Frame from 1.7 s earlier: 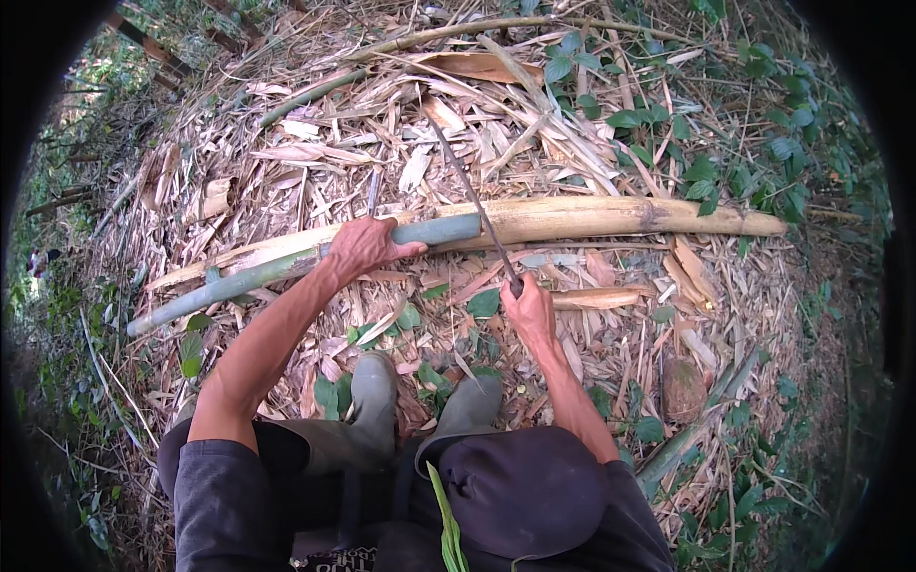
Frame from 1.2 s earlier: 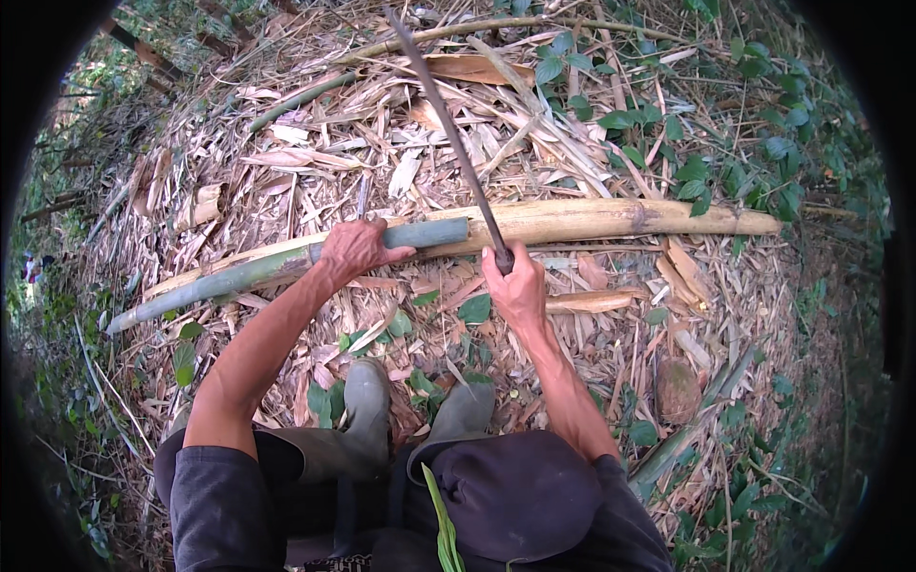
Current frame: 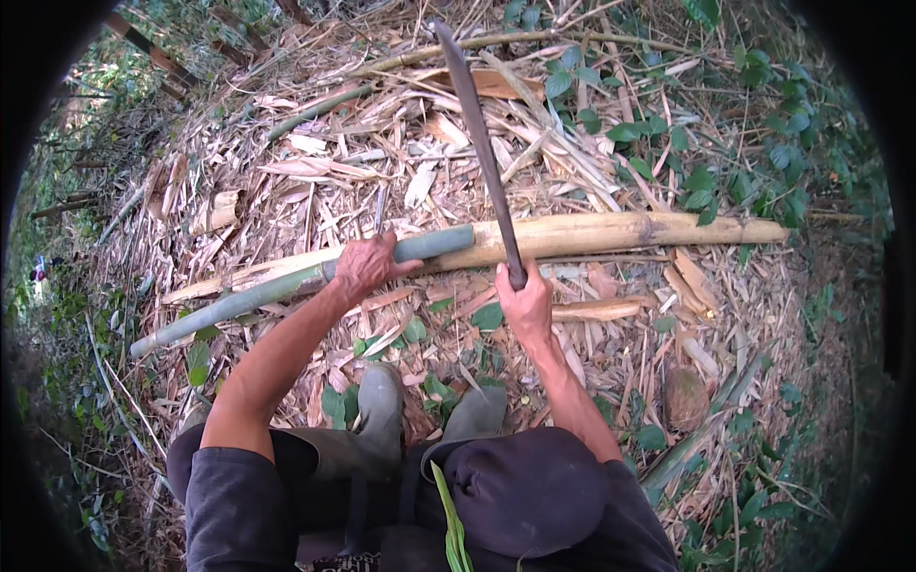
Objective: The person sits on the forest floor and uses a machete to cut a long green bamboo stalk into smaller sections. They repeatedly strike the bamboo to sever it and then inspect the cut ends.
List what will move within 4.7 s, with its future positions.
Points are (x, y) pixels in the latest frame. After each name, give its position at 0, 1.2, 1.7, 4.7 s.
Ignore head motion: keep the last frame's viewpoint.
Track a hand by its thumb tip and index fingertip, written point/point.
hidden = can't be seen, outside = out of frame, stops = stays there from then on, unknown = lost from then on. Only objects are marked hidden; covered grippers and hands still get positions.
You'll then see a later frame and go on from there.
green bamboo section: (296, 283) (249, 353) (267, 368) (276, 314)
machete with wooden handle: (487, 164) (517, 231) (517, 236) (418, 233)
left hand: (421, 265)/(384, 246) (400, 331)/(368, 313) (420, 352)/(391, 334) (388, 282)/(371, 251)
right hand: (501, 277)/(512, 281) (525, 286)/(531, 290) (525, 286)/(531, 289) (446, 305)/(461, 307)

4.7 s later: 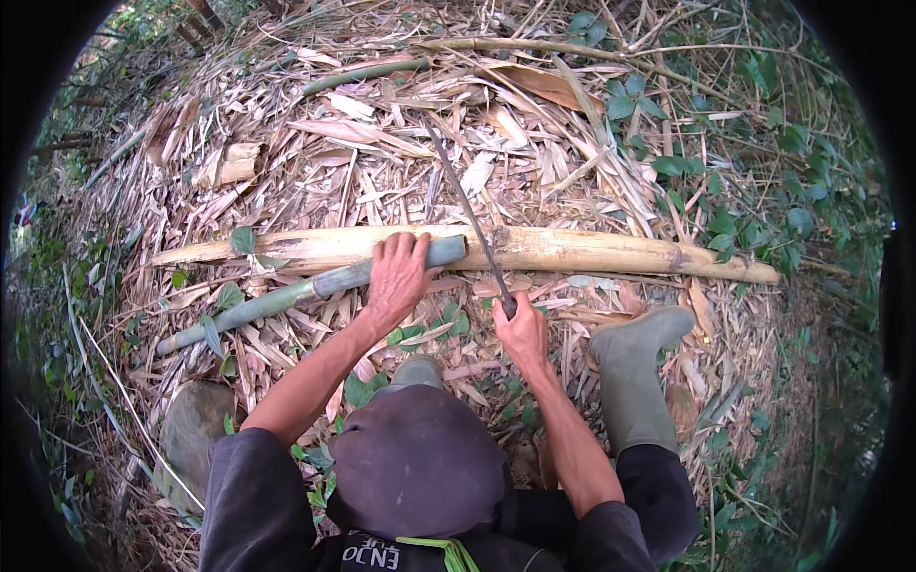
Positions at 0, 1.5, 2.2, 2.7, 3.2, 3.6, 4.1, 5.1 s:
machete with wooden handle: (475, 225) (461, 210) (469, 240) (469, 247) (464, 213) (464, 222) (474, 241) (467, 234)
left hand: (436, 271)/(423, 235) (428, 247)/(428, 236) (428, 249)/(428, 236) (432, 252)/(429, 232) (442, 261)/(431, 231) (431, 249)/(427, 230) (437, 252)/(427, 231) (444, 257)/(429, 229)
right hand: (496, 303)/(508, 306) (492, 277)/(500, 280) (499, 294)/(510, 297) (498, 301)/(511, 304) (497, 289)/(507, 294) (497, 287)/(509, 289) (498, 275)/(508, 279) (500, 293)/(514, 298)

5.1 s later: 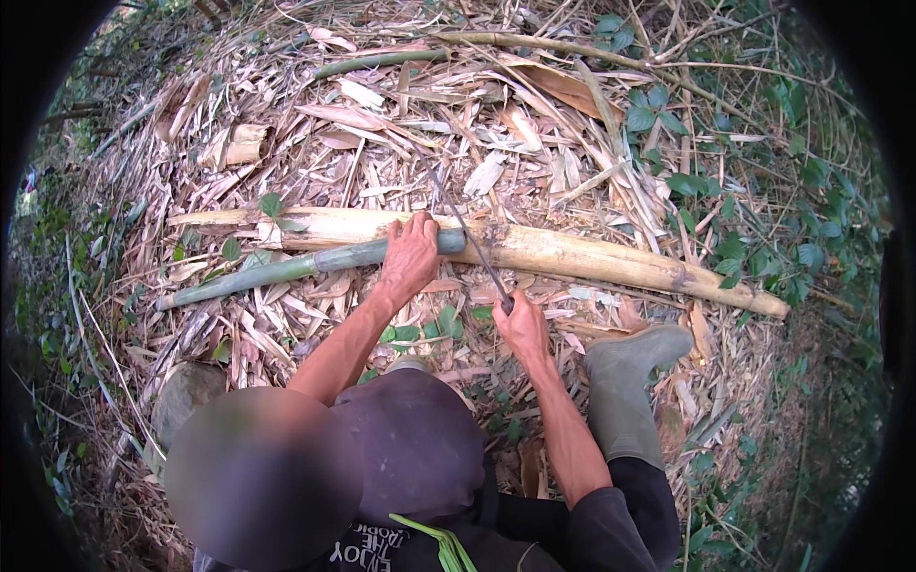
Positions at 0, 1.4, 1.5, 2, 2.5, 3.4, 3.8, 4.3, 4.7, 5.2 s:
machete with wooden handle: (469, 236) (461, 175) (472, 237) (473, 232) (465, 172) (457, 171) (465, 227) (466, 221) (461, 155) (462, 156)
left hand: (443, 258)/(431, 228) (430, 242)/(431, 232) (431, 244)/(433, 234) (447, 255)/(431, 225) (445, 249)/(435, 221) (445, 250)/(436, 222) (446, 254)/(436, 224) (446, 252)/(434, 224) (430, 242)/(431, 231) (432, 242)/(433, 231)
right hand: (497, 300)/(511, 305) (483, 272)/(492, 276) (494, 299)/(504, 304) (489, 301)/(500, 307) (481, 275)/(492, 276) (478, 273)/(489, 275) (487, 295)/(495, 301) (489, 296)/(500, 299) (481, 261)/(492, 265) (480, 267)/(493, 269)

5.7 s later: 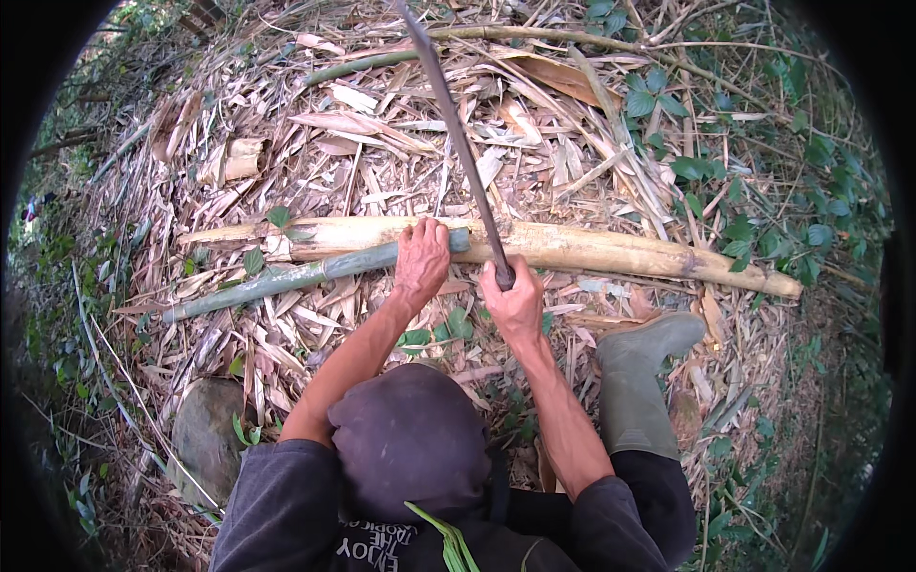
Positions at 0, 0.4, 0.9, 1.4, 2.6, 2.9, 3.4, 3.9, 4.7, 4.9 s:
machete with wooden handle: (462, 154) (482, 225) (476, 215) (477, 242) (459, 187) (472, 244) (465, 196) (457, 203) (473, 230) (468, 199)
right hand: (488, 266)/(496, 268) (499, 301)/(511, 304) (497, 297)/(508, 300) (497, 291)/(507, 293) (485, 275)/(496, 277) (498, 301)/(507, 303) (486, 286)/(495, 289) (479, 283)/(492, 284) (490, 296)/(499, 300) (479, 282)/(488, 287)

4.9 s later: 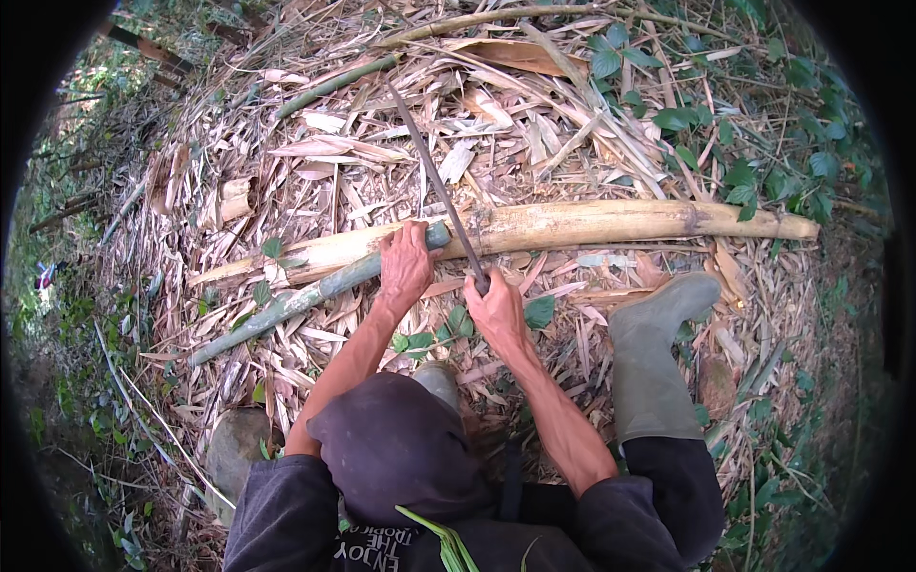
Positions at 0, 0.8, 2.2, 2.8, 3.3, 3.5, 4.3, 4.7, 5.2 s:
green bamboo section: (313, 293) (316, 294) (303, 297) (290, 295) (251, 287) (229, 303) (280, 185) (297, 246) (284, 239)
machete with wooden handle: (444, 197) (461, 242) (463, 197) (616, 125) hidden (822, 128) (818, 130) (759, 62) (552, 89)
left hand: (438, 249)/(423, 224) (438, 251)/(423, 225) (447, 241)/(433, 224) (473, 228)/(474, 208) (427, 214)/(402, 144) (332, 232)/(316, 181) (305, 199)/(280, 158) (318, 271)/(308, 245) (325, 260)/(312, 233)
right hand: (468, 278)/(481, 281) (488, 290)/(499, 293) (485, 278)/(498, 280) (640, 192)/(658, 213) (830, 160)/(831, 211) (780, 220)/(743, 243) (761, 188)/(752, 189) (742, 166)/(744, 165) (659, 147)/(663, 153)

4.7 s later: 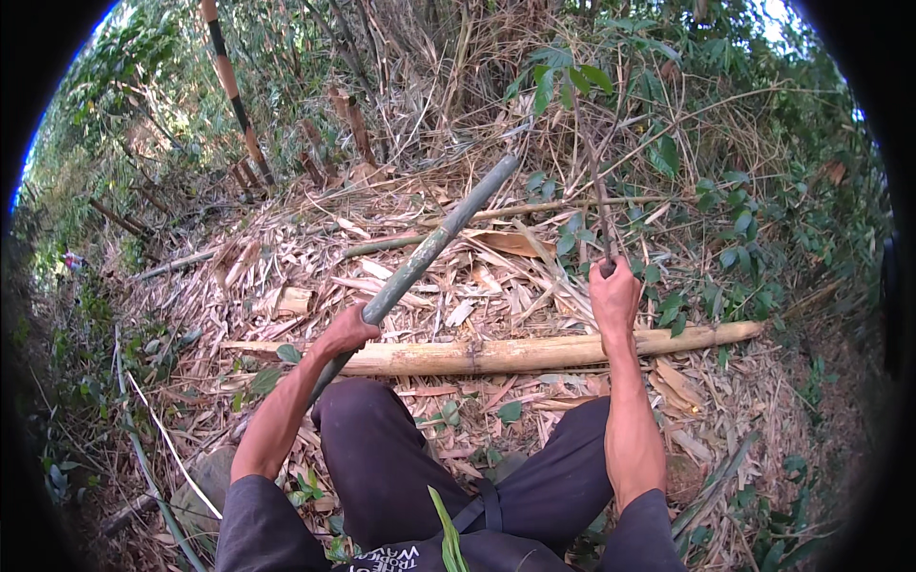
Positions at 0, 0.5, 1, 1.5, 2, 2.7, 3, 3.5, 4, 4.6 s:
green bamboo section: (369, 316) (380, 294) (389, 298) (385, 290) (384, 290) (367, 294) (367, 296) (382, 303) stops
machete with wooden handle: (601, 207) (512, 251) (584, 230) (534, 246) (505, 271) (529, 262) (571, 251) (533, 249) (581, 230) (505, 277)
left hand: (379, 331)/(373, 321) (401, 306)/(391, 299) (404, 310)/(394, 302) (397, 307)/(386, 287) (393, 302)/(383, 283) (394, 303)/(375, 275) (391, 301)/(374, 276) (409, 306)/(389, 305) (412, 316)/(400, 303) (408, 305)/(395, 308)
right hand: (599, 263)/(606, 265) (565, 273)/(568, 276) (613, 266)/(617, 267) (580, 280)/(583, 284) (572, 278)/(574, 284) (572, 287)/(573, 290) (598, 279)/(597, 281) (579, 279)/(580, 281) (613, 273)/(614, 276) (573, 285)/(577, 291)

